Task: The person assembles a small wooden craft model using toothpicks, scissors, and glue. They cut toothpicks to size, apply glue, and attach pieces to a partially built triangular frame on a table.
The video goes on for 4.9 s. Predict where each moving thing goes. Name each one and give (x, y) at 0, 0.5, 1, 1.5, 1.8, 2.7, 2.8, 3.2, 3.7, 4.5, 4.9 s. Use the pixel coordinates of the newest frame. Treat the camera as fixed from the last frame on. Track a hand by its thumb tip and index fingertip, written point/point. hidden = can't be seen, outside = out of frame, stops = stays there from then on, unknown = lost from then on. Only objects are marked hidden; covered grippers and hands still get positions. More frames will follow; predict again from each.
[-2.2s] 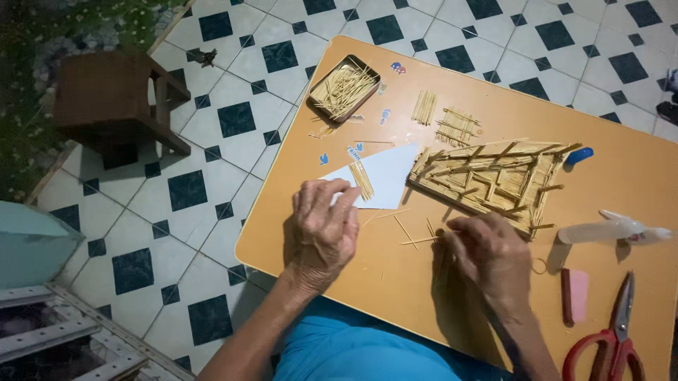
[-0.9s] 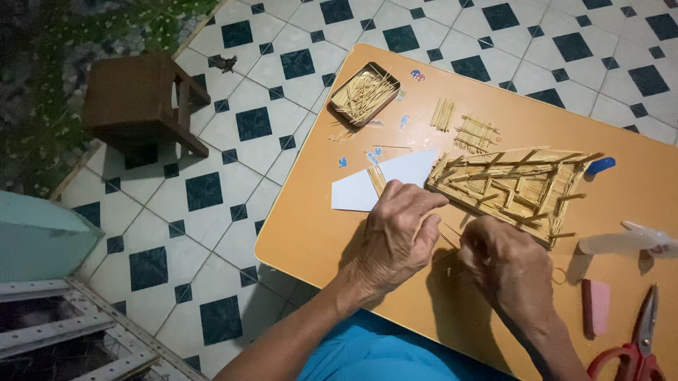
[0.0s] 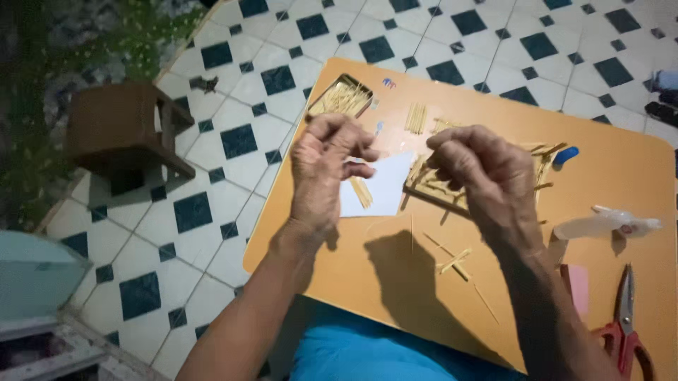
small bundle of toothpicks: hidden (336, 111) (334, 120) (337, 116) (341, 104) (360, 93) (366, 95) (372, 96) (398, 133) (420, 146) (432, 141)
left hand: (364, 125)/(361, 129) (341, 107)/(337, 106) (340, 115)/(338, 114) (338, 105)/(339, 108) (342, 97)/(341, 97) (358, 90)/(354, 91) (362, 92)/(362, 95) (378, 106)/(377, 111) (406, 140)/(406, 143) (423, 142)/(423, 144) (435, 149)/(438, 146)
right hand: (440, 145)/(433, 143) (361, 88)/(354, 88) (361, 91)/(357, 93) (355, 89)/(360, 89) (352, 89)/(349, 84) (357, 100)/(354, 83) (358, 102)/(356, 91) (372, 93)/(377, 98) (400, 127)/(396, 104) (408, 182)/(422, 114) (414, 185)/(428, 113)

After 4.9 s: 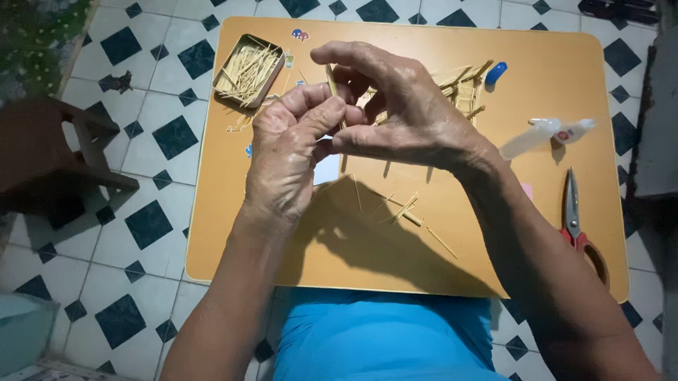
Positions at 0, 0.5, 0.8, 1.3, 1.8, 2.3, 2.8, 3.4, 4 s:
small bundle of toothpicks: (334, 90) (356, 44) (366, 43) (354, 61) (358, 102) (351, 115) (317, 109) (254, 126) (275, 125)
left hand: (341, 98)/(346, 93) (358, 61)/(369, 61) (376, 65)/(381, 65) (362, 79)/(368, 85) (357, 109)/(366, 98) (362, 116)/(367, 120) (328, 123)/(331, 120) (270, 133)/(264, 135) (282, 126)/(280, 126)
right hand: (327, 145)/(319, 58) (377, 49)/(355, 4) (395, 62)/(363, 31) (367, 72)/(352, 45) (351, 85)/(362, 84) (351, 101)/(359, 101) (431, 106)/(417, 92) (309, 66)/(316, 59) (298, 67)/(302, 63)

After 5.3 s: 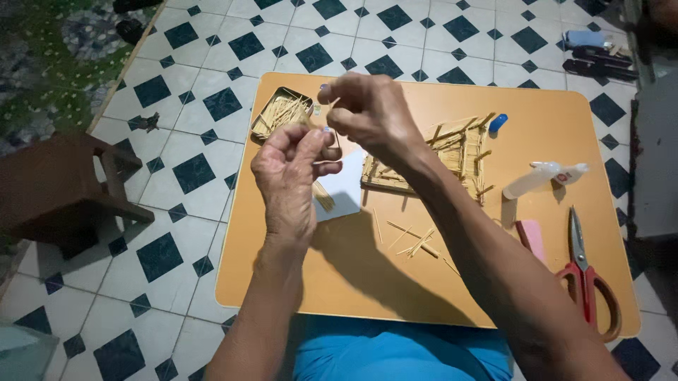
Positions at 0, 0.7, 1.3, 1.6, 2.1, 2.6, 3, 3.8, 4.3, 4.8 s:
small bundle of toothpicks: (316, 129) (387, 137) (412, 177) (422, 209) (425, 207) (429, 181) (444, 205) (448, 198) (453, 199) (431, 202)
pink sanding block: (531, 240) (531, 240) (531, 240) (531, 240) (531, 240) (531, 240) (531, 240) (468, 189) (493, 156) (441, 185)
left hand: (320, 130)/(321, 129) (392, 153)/(396, 148) (415, 192)/(426, 191) (422, 219)/(432, 215) (421, 218)/(427, 212) (427, 190)/(433, 185) (439, 213)/(449, 212) (452, 201)/(461, 183) (450, 215)/(457, 205) (439, 204)/(447, 200)
right hand: (339, 115)/(321, 101) (393, 143)/(396, 134) (410, 175)/(419, 158) (432, 208)/(434, 201) (518, 223)/(517, 203) (568, 272)/(576, 275) (539, 239)/(554, 234) (479, 196)/(491, 190) (500, 161)/(515, 160) (446, 189)/(463, 185)

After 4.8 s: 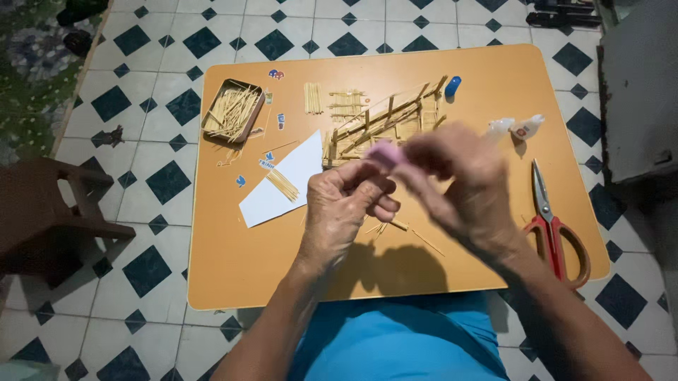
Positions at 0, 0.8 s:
small bundle of toothpicks: (381, 176) (394, 182)
pink sanding block: (386, 157) (435, 144)
left hand: (388, 177)/(397, 171) (389, 195)/(393, 192)
right hand: (393, 160)/(408, 154) (445, 153)/(447, 148)

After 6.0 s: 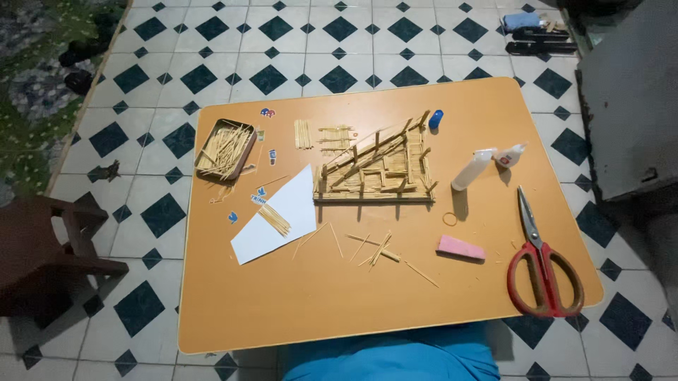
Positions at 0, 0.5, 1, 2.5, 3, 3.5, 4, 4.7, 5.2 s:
small bundle of toothpicks: hidden hidden hidden (410, 222) (406, 214) (413, 242) (405, 223) (424, 265) (409, 233)
pink sanding block: (461, 249) (461, 249) (461, 249) (461, 249) (450, 252) (413, 228) (433, 190) (432, 252) (457, 211)

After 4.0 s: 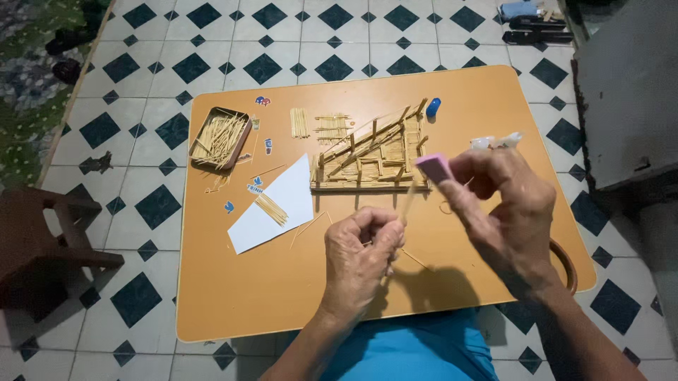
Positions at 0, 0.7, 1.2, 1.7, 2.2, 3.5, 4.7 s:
small bundle of toothpicks: (407, 205) (426, 245) (410, 215) (405, 243) (402, 228) (428, 240) (406, 230)
pink sanding block: (435, 169) (434, 231) (458, 191) (408, 228) (463, 239) hidden hidden
red-handled scissors: (561, 259) (561, 259) (561, 259) (561, 259) (561, 259) (561, 259) (457, 229)
left hand: (398, 223)/(404, 227) (420, 254)/(424, 257) (406, 234)/(417, 239) (407, 239)/(417, 246) (406, 242)/(409, 250) (423, 251)/(420, 264) (400, 245)/(404, 251)
right hand: (440, 184)/(443, 172) (433, 227)/(418, 239) (442, 211)/(464, 170) (416, 221)/(414, 204) (461, 248)/(470, 225) (439, 240)/(436, 240) (483, 266)/(464, 234)

